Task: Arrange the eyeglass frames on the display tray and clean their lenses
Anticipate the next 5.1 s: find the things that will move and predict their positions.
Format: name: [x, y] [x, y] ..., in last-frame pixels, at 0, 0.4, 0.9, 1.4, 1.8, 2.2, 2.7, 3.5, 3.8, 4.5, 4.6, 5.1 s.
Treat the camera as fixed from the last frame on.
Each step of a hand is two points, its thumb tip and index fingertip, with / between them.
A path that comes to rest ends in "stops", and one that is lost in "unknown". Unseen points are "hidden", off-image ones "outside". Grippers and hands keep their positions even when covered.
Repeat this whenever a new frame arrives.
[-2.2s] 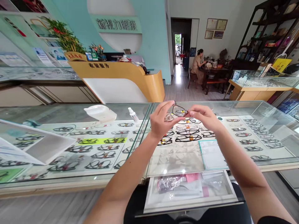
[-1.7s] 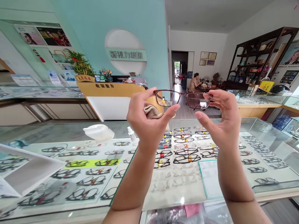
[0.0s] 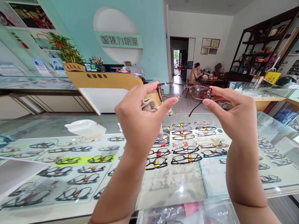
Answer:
dark red-brown framed eyeglasses: [185, 91] [187, 91] [188, 91] [187, 92] [187, 94] [187, 96] [187, 98] [188, 94] [188, 91] [183, 89] [182, 89] [185, 91]
beige cleaning cloth: [150, 106] [151, 106] [150, 105] [149, 104] [153, 106] [155, 105] [158, 105] [159, 105] [164, 108] [161, 105] [161, 105] [162, 107]
right hand: [204, 100]/[205, 88] [205, 100]/[207, 88] [206, 99]/[208, 87] [205, 100]/[207, 90] [205, 100]/[204, 91] [203, 101]/[203, 97] [203, 105]/[205, 104] [202, 102]/[206, 93] [199, 100]/[206, 90] [201, 99]/[204, 86] [203, 97]/[205, 87] [210, 89]/[205, 87]

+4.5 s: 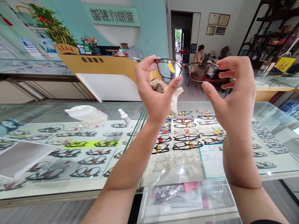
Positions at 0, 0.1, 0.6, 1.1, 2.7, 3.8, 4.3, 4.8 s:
dark red-brown framed eyeglasses: [186, 70] [185, 71] [188, 73] [191, 72] [192, 75] [204, 71] [198, 74] [211, 65]
beige cleaning cloth: [162, 90] [161, 89] [163, 92] [162, 92] hidden [170, 111] [173, 114] [173, 99]
right hand: [207, 82]/[212, 66] [209, 81]/[212, 68] [218, 71]/[212, 69] [231, 64]/[219, 68] [228, 60]/[219, 70] [193, 88]/[195, 85] [190, 92]/[190, 79] [199, 85]/[209, 82]

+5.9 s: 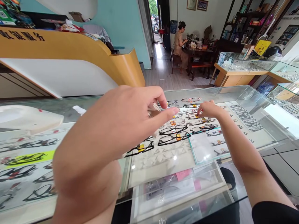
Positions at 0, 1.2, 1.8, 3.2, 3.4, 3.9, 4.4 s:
thin metal round eyeglasses: hidden hidden [193, 102] [164, 108] [163, 109] [166, 111] [169, 109]
beige cleaning cloth: [154, 111] [154, 109] [154, 109] [150, 126] [152, 128] [153, 132] [146, 112]
left hand: [178, 109]/[163, 113] [177, 107]/[161, 114] [176, 108]/[162, 114] [163, 109]/[162, 109] [164, 110]/[161, 109] [163, 112]/[163, 110] [149, 104]/[153, 103]
right hand: [199, 115]/[198, 116] [197, 107]/[196, 109] [198, 103]/[196, 103] [168, 110]/[163, 110] [167, 111]/[165, 113] [165, 113]/[168, 111] [173, 112]/[176, 113]

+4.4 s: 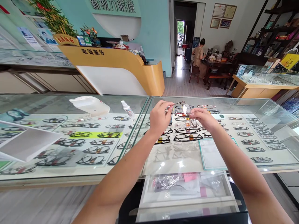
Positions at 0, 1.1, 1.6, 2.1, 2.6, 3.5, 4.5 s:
thin metal round eyeglasses: [186, 112] [193, 104] [197, 104] [203, 99] [204, 100] [198, 103] [188, 109]
beige cleaning cloth: [167, 112] hidden hidden [144, 108] [142, 110] [164, 121] [166, 127]
small white spray bottle: [128, 110] [128, 110] [128, 110] [128, 110] [126, 108] [166, 102] [163, 111]
left hand: [171, 106]/[174, 105] [185, 118]/[186, 115] [184, 114]/[183, 113] [133, 97]/[119, 99] [134, 103]/[131, 103] [169, 96]/[167, 103] [154, 91]/[166, 116]
right hand: [190, 114]/[191, 116] [194, 107]/[195, 109] [198, 104]/[198, 104] [203, 100]/[202, 102] [205, 100]/[203, 102] [197, 106]/[201, 108] [189, 112]/[190, 114]

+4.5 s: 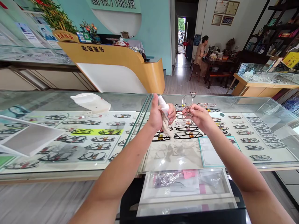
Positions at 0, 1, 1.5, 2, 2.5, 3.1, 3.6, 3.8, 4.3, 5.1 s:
thin metal round eyeglasses: [188, 107] [189, 106] [192, 104] [192, 104] [192, 104] [193, 103] [194, 104] [195, 104] [192, 106] [203, 99]
beige cleaning cloth: [166, 124] [155, 118] [152, 116] hidden hidden [155, 105] [179, 119] [179, 120] [178, 119] [184, 114]
small white spray bottle: [164, 107] [178, 117] [148, 94] [133, 101] [132, 103] [134, 105] stops
left hand: [155, 88]/[167, 113] [187, 117]/[175, 122] [154, 96]/[152, 98] [139, 103]/[136, 104] [139, 103]/[133, 103] [151, 100]/[145, 88] [177, 112]/[173, 102] [178, 112]/[175, 105] [177, 110]/[175, 106] [182, 105]/[180, 107]
right hand: [189, 110]/[191, 112] [190, 107]/[192, 110] [194, 104]/[196, 108] [194, 104]/[196, 108] [193, 105]/[195, 109] [194, 104]/[196, 108] [196, 104]/[197, 109] [198, 104]/[197, 108] [194, 106]/[194, 110] [204, 97]/[206, 102]

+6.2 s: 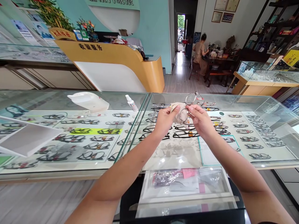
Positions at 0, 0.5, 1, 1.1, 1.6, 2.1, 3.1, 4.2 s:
beige cleaning cloth: [180, 113] [182, 114] [184, 115] [185, 114] [185, 116] [185, 123] [188, 122] [187, 120]
left hand: [183, 105]/[181, 111] [181, 105]/[186, 110] [184, 108]/[187, 108] [185, 109]/[188, 107] [190, 114]/[186, 108] [196, 125]/[187, 127] [197, 124]/[188, 127] [194, 121]/[191, 116]
right hand: [187, 107]/[189, 108] [189, 106]/[190, 109] [189, 106]/[189, 109] [189, 105]/[190, 109] [191, 106]/[190, 109] [188, 110]/[188, 115] [189, 110]/[190, 114] [190, 108]/[191, 112]

